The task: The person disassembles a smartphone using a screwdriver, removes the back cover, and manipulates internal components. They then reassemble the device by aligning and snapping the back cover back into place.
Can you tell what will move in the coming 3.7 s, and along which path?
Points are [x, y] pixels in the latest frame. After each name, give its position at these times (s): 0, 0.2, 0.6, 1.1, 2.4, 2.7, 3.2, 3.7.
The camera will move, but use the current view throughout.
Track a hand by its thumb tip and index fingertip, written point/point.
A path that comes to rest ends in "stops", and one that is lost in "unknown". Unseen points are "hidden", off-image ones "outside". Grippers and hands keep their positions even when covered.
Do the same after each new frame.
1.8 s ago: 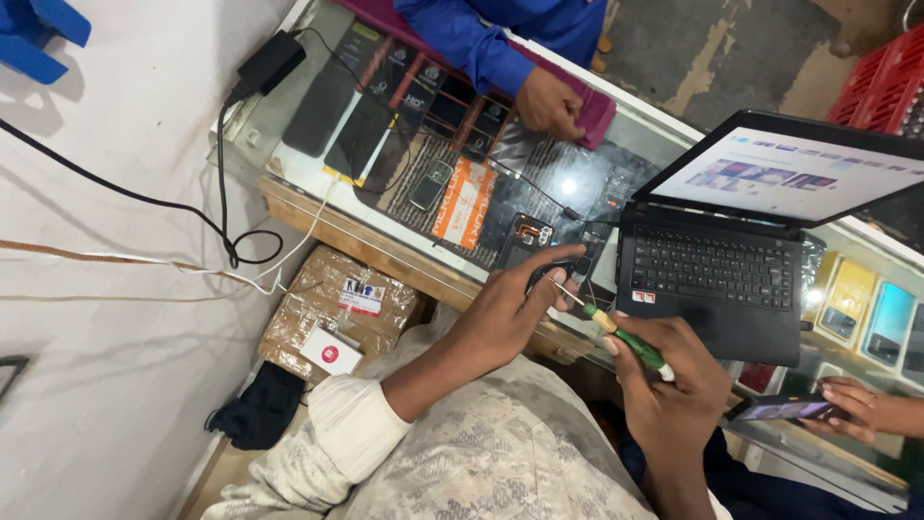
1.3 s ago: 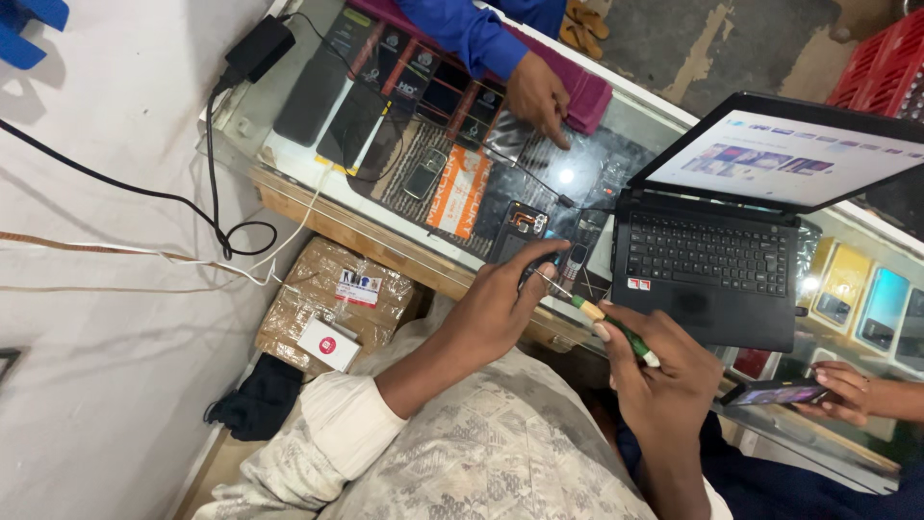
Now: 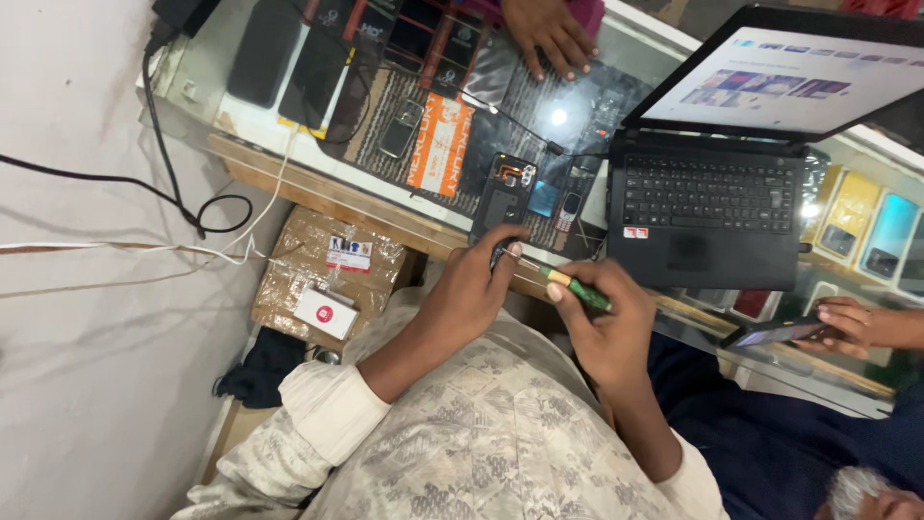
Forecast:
opened smartphone with exposed battery: [502, 253] [501, 257] [497, 259] [493, 260] [437, 289] [466, 287] [483, 285] [484, 285]
green and yellow screwdriver: [563, 280] [558, 280] [552, 283] [548, 281] [524, 237] [576, 227] [540, 221] [556, 223]
left hand: [517, 249]/[524, 233] [516, 252]/[521, 236] [510, 256]/[516, 240] [507, 255]/[512, 243] [377, 212]/[467, 211] [412, 207]/[505, 212] [444, 201]/[522, 226] [450, 204]/[524, 231]
right hand: [562, 281]/[568, 279] [563, 277]/[567, 280] [555, 278]/[560, 279] [556, 277]/[556, 272] [514, 235]/[517, 226] [545, 228]/[547, 227] [522, 225]/[518, 214] [520, 229]/[520, 212]

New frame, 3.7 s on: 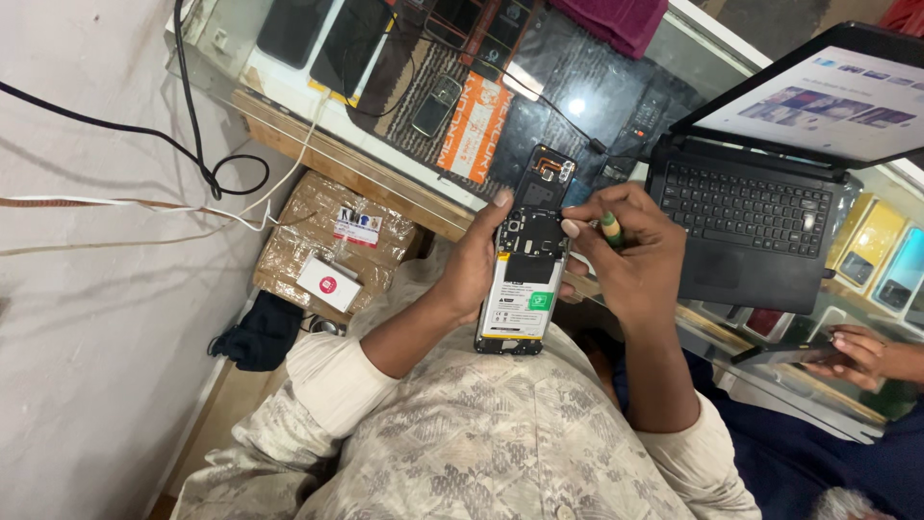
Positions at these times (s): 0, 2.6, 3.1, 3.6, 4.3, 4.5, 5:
opened smartphone with exposed battery: [524, 280] [524, 270] [514, 265] [517, 259] [515, 233] [515, 232] [510, 240]
green and yellow screwdriver: [609, 225] hidden [599, 272] [599, 269] [604, 262] [595, 263] [589, 265]
left hand: [500, 193]/[572, 229] [558, 216]/[579, 204] [545, 219]/[560, 199] [548, 221]/[564, 196] [548, 223]/[554, 190] [546, 225]/[550, 194] [542, 232]/[545, 204]
right hand: [570, 227]/[573, 210] [877, 365]/[917, 334] [592, 277]/[609, 264] [590, 275]/[609, 259] [598, 254]/[612, 254] [589, 261]/[604, 255] [584, 263]/[593, 260]

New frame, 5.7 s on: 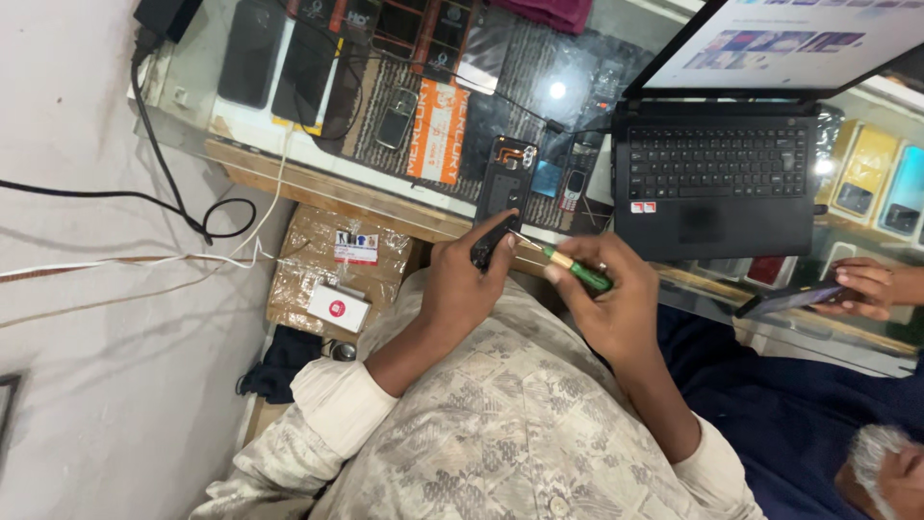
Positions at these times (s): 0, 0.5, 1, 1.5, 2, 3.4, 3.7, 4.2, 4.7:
opened smartphone with exposed battery: [489, 247] [489, 248] [493, 251] [480, 255] [469, 276] [517, 272] [522, 276] [533, 278] [529, 278]
green and yellow screwdriver: [562, 260] [561, 262] [563, 266] [567, 241] [541, 230] [637, 226] [620, 237] [634, 236] [654, 229]
left hand: [514, 238]/[513, 213] [512, 241]/[510, 217] [513, 246]/[512, 224] [495, 231]/[500, 208] [429, 207]/[484, 198] [461, 209]/[560, 216] [473, 210]/[563, 220] [483, 210]/[577, 228] [478, 206]/[575, 225]
right hand: [558, 260]/[566, 257] [553, 261]/[560, 256] [555, 265]/[561, 254] [576, 246]/[568, 227] [527, 228]/[531, 219] [618, 225]/[619, 229] [603, 239]/[601, 244] [612, 227]/[621, 236] [633, 222]/[634, 227]

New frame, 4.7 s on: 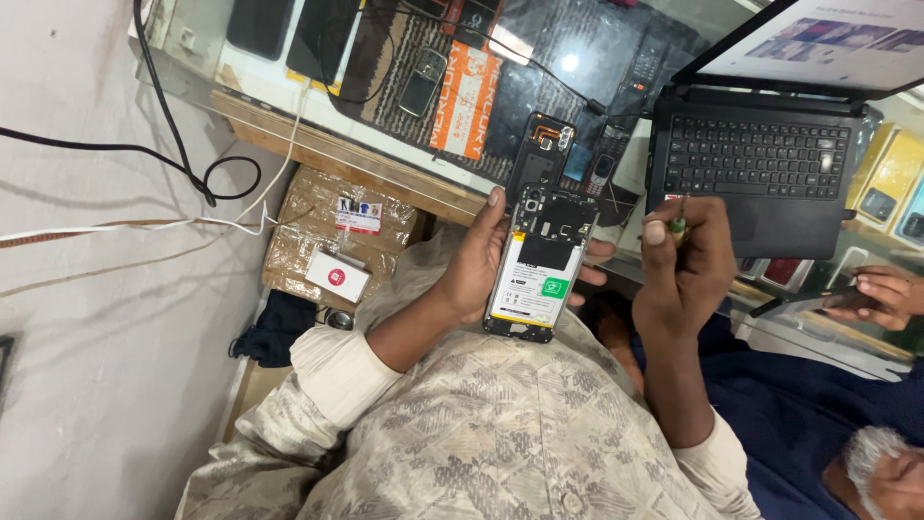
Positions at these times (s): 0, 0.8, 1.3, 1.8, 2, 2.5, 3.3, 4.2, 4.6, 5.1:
opened smartphone with exposed battery: [540, 266] [542, 262] [527, 269] [529, 269] [534, 268] [553, 246] [551, 228] [556, 186] [554, 189] [544, 188]
green and yellow screwdriver: [677, 225] [644, 228] [576, 219] [568, 216] [584, 212] [645, 168] [641, 237] [612, 234] [613, 235] [604, 230]
left hand: [493, 187]/[592, 214] [497, 186]/[592, 212] [508, 185]/[567, 228] [521, 187]/[580, 225] [524, 185]/[587, 228] [576, 213]/[603, 208] [574, 175]/[602, 147] [568, 184]/[578, 145] [569, 187]/[580, 147] [561, 190]/[570, 152]
right hand: [657, 217]/[656, 221] [624, 218]/[635, 223] [554, 215]/[561, 202] [558, 215]/[555, 192] [566, 206]/[563, 188] [638, 175]/[622, 162] [636, 244]/[653, 223] [605, 237]/[615, 217] [605, 243]/[617, 221] [611, 229]/[622, 228]

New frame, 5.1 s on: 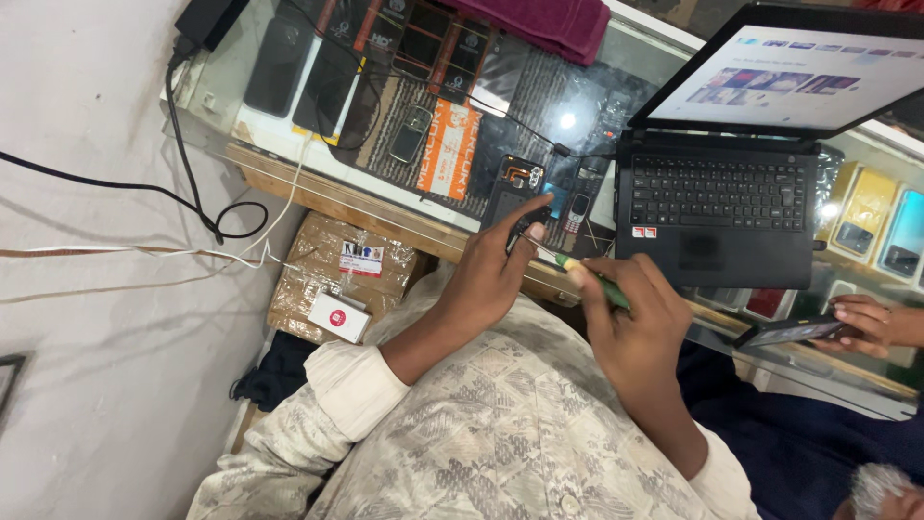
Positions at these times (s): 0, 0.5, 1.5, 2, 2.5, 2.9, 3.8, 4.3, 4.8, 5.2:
opened smartphone with exposed battery: [523, 231] [520, 236] [504, 243] [500, 245] [491, 253] [474, 275] [421, 287] [421, 287] [464, 281] [456, 272]
green and yellow screwdriver: [577, 269] [576, 266] [562, 266] [553, 267] [542, 274] [565, 273] [558, 203] [565, 218] [573, 234] [573, 234]
dark phone back cover: [513, 191] [513, 191] [513, 191] [513, 191] [513, 191] [513, 191] [513, 191] [513, 191] [513, 191] [496, 208]
left hand: [538, 233]/[546, 199] [533, 232]/[543, 199] [519, 239]/[525, 208] [511, 242]/[520, 212] [502, 252]/[512, 222] [484, 238]/[500, 217] [382, 222]/[440, 224] [395, 222]/[445, 227] [483, 221]/[501, 237] [486, 223]/[494, 236]
right hand: [583, 267]/[594, 267] [580, 258]/[588, 259] [556, 263]/[563, 262] [551, 263]/[558, 266] [545, 268]/[543, 266] [562, 264]/[558, 242] [524, 217]/[532, 209] [537, 206]/[546, 208] [531, 236]/[537, 234] [529, 233]/[530, 233]

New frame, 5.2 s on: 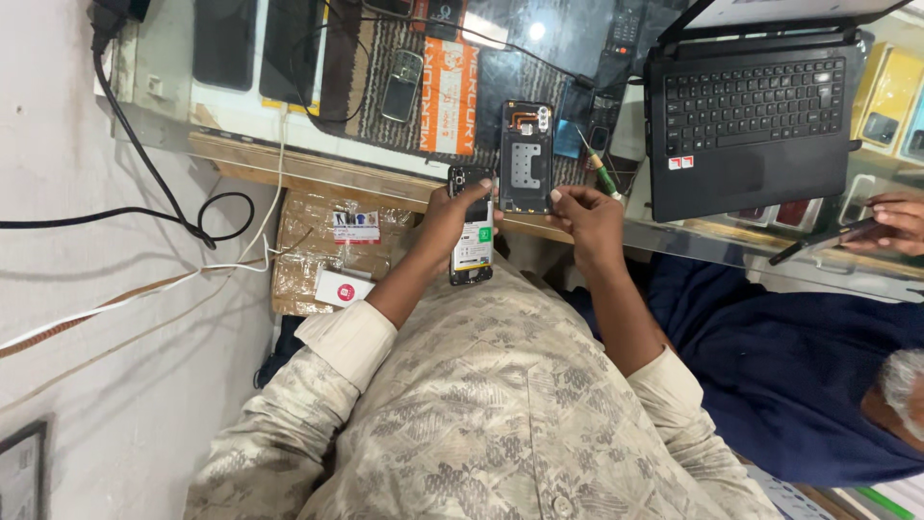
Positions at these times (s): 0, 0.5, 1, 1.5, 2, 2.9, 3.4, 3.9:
opened smartphone with exposed battery: [471, 227] [482, 224] [497, 258] [532, 331] outside outside outside outside
dark phone back cover: [525, 156] [526, 148] [574, 197] [653, 312] outside outside outside outside
left hand: [497, 168]/[504, 180] [510, 185]/[508, 185] [524, 255]/[522, 237] [557, 331]/[561, 322] outside outside outside outside
right hand: [543, 171]/[542, 171] [534, 179]/[532, 165] [564, 252]/[563, 255] [608, 354]/[610, 338] outside outside outside outside

